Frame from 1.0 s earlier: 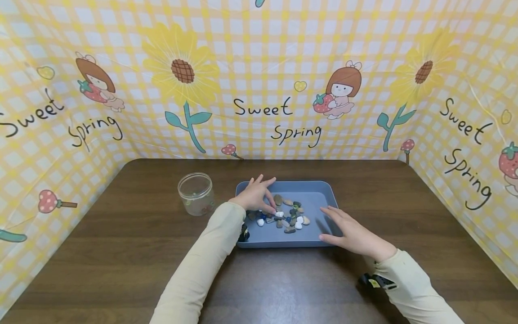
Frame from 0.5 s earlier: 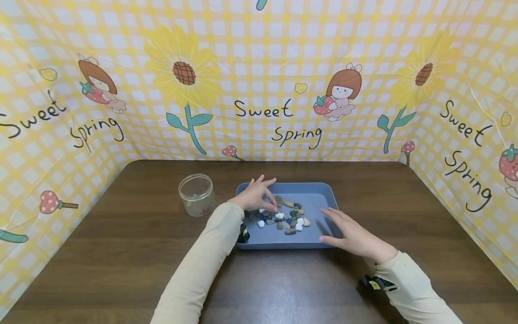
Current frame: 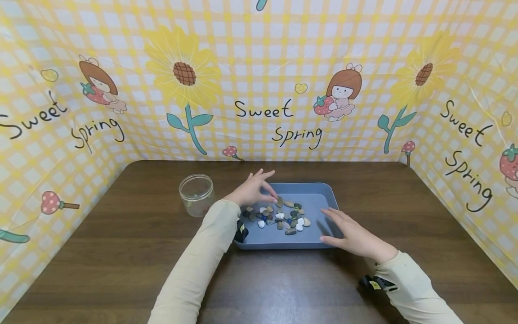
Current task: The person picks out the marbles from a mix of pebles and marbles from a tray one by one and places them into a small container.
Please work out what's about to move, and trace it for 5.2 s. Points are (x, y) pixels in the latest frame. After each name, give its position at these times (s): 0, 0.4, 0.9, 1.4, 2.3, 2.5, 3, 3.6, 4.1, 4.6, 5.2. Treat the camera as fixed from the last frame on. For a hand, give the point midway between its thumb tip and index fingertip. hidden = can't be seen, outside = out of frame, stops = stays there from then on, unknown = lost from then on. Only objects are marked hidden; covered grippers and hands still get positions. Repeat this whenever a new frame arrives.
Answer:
clear glass marble: (277, 200) (276, 195) (273, 186) (263, 180) (219, 174) (214, 175) (206, 180) hidden hidden hidden hidden
left hand: (267, 200) (267, 195) (263, 188) (254, 181) (211, 175) (205, 177) (197, 182) (199, 183) (226, 180) (258, 183) (267, 197)

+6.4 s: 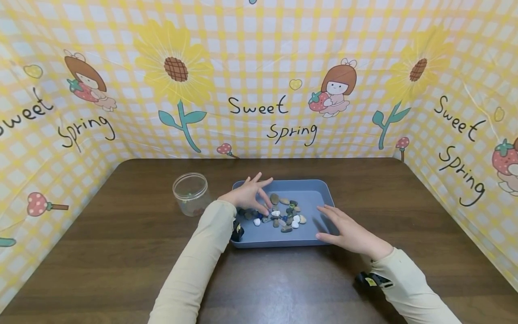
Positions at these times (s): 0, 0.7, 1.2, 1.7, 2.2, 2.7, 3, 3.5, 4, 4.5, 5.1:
dark glass marble: (268, 214) (269, 213) (272, 208) (275, 203) (275, 198) (272, 193) (269, 192) (259, 188) (248, 187) (235, 183) (213, 180)
left hand: (261, 211) (260, 213) (262, 208) (264, 204) (265, 199) (263, 194) (259, 193) (249, 190) (238, 189) (225, 185) (203, 182)

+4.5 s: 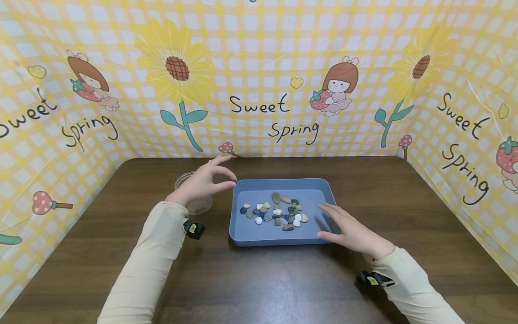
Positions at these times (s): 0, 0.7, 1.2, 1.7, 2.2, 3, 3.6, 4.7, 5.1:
dark glass marble: (236, 182) (214, 179) (205, 180) (203, 184) hidden hidden hidden hidden hidden
left hand: (226, 184) (205, 181) (195, 182) (195, 186) (204, 180) (247, 180) (262, 195) (259, 207) (256, 210)

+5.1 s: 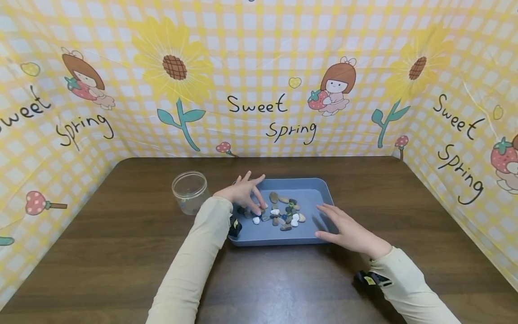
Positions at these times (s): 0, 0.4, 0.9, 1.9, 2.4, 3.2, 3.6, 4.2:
dark blue marble: (261, 214) (261, 214) (262, 214) (262, 214) (265, 211) (269, 203) (269, 197) (264, 188)
left hand: (254, 210) (254, 212) (255, 213) (254, 214) (256, 210) (260, 202) (260, 197) (254, 189)

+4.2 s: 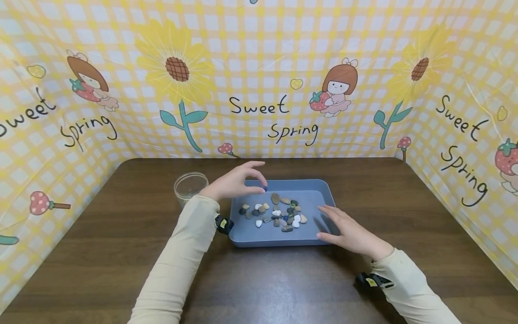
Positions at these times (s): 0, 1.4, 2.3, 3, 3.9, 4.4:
dark blue marble: (265, 189) (226, 174) (198, 173) hidden hidden hidden
left hand: (256, 190) (218, 177) (191, 176) (186, 182) (195, 179) (246, 185)

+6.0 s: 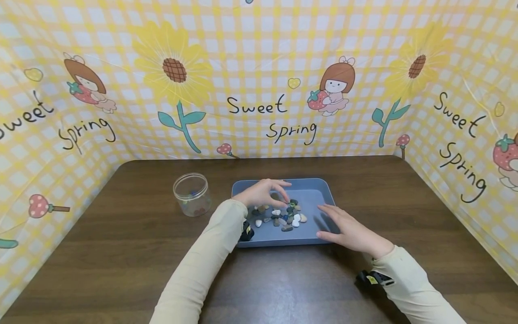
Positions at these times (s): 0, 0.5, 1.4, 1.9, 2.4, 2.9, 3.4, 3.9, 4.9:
blue glass marble: (285, 217) (285, 217) (287, 215) (288, 208) (284, 202) (279, 195) (265, 188) (243, 183) (203, 176)
left hand: (278, 205) (278, 214) (278, 215) (278, 207) (275, 201) (270, 197) (255, 189) (235, 184) (195, 177)

